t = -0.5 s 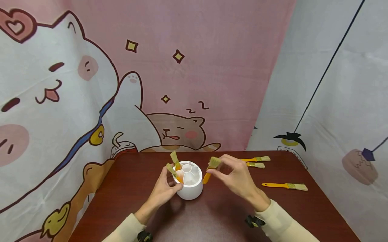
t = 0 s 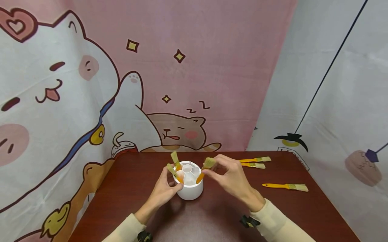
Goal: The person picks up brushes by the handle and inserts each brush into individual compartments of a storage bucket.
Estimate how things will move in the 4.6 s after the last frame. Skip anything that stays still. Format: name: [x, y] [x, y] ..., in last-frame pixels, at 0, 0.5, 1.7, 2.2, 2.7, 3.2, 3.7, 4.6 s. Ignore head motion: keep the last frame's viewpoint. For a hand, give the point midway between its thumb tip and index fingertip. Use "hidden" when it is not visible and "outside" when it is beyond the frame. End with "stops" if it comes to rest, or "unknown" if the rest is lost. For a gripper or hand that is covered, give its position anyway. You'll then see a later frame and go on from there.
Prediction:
yellow-handled paintbrush: [205, 170] [201, 169] [192, 174] [190, 177] [188, 180] [185, 181] stops
right hand: [209, 172] [204, 171] [196, 174] [194, 177] [193, 180] [190, 182] [192, 184] [207, 183]

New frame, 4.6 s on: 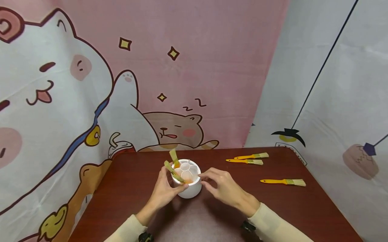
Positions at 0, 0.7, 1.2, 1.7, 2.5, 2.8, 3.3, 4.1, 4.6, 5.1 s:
yellow-handled paintbrush: [181, 179] [178, 179] [176, 179] [174, 177] stops
yellow-handled paintbrush: [283, 182] [283, 182] [283, 182] [283, 182] [282, 181] [282, 182] [282, 183] [276, 180] [272, 178] [265, 178]
right hand: [205, 181] [229, 178] [250, 174] [269, 174] [285, 182] [287, 183] [289, 183] [283, 182] [278, 180] [271, 181]

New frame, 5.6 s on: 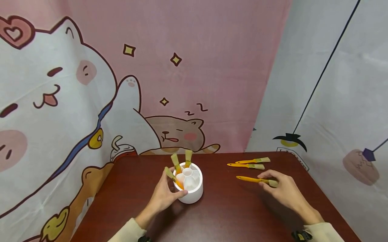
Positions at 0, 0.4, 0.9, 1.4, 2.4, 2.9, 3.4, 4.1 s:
yellow-handled paintbrush: [258, 180] [252, 180] [246, 178] [240, 177] [229, 176] [222, 175] [216, 174] [205, 173]
right hand: [264, 182] [258, 181] [252, 180] [245, 179] [233, 178] [225, 178] [219, 175] [207, 175]

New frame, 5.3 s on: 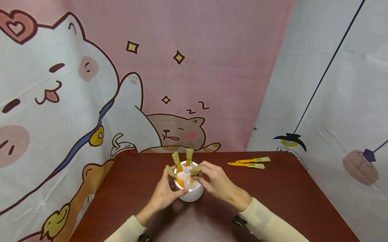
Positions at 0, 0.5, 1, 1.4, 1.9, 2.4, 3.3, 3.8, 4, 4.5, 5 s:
yellow-handled paintbrush: [193, 175] [191, 178] [189, 181] [187, 183] [184, 185] [183, 185] [179, 184] [178, 183] [177, 182] [174, 179] [174, 177]
right hand: [197, 177] [195, 180] [193, 183] [191, 187] [192, 186] [199, 185] [222, 177] [236, 175] [241, 173] [249, 172] [252, 170]

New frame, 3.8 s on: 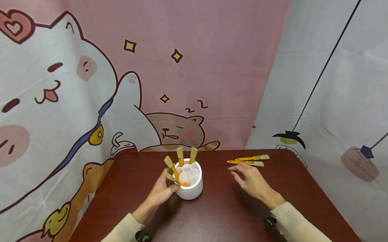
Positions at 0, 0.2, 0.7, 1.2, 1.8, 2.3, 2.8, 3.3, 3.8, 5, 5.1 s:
yellow-handled paintbrush: [177, 182] [176, 180] [173, 178] [173, 176] stops
yellow-handled paintbrush: [246, 163] [246, 163] [246, 163] [246, 163] [244, 162] [244, 166] [246, 169] [248, 169] [248, 171] [242, 170] [241, 169]
right hand: [235, 173] [240, 171] [248, 170] [251, 168] [250, 168] [251, 168] [253, 169] [256, 171] [256, 173] [247, 171] [246, 170]

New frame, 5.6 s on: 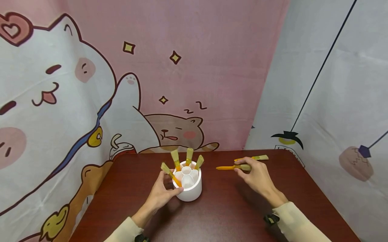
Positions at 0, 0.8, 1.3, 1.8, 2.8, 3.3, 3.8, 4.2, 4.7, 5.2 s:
yellow-handled paintbrush: [234, 167] [230, 168] [227, 168] [220, 169] [200, 172] [194, 171] [189, 174] [187, 177] [186, 181] [184, 184]
right hand: [240, 167] [234, 168] [231, 169] [223, 170] [203, 172] [197, 173] [194, 175] [193, 178] [192, 183] [189, 186]

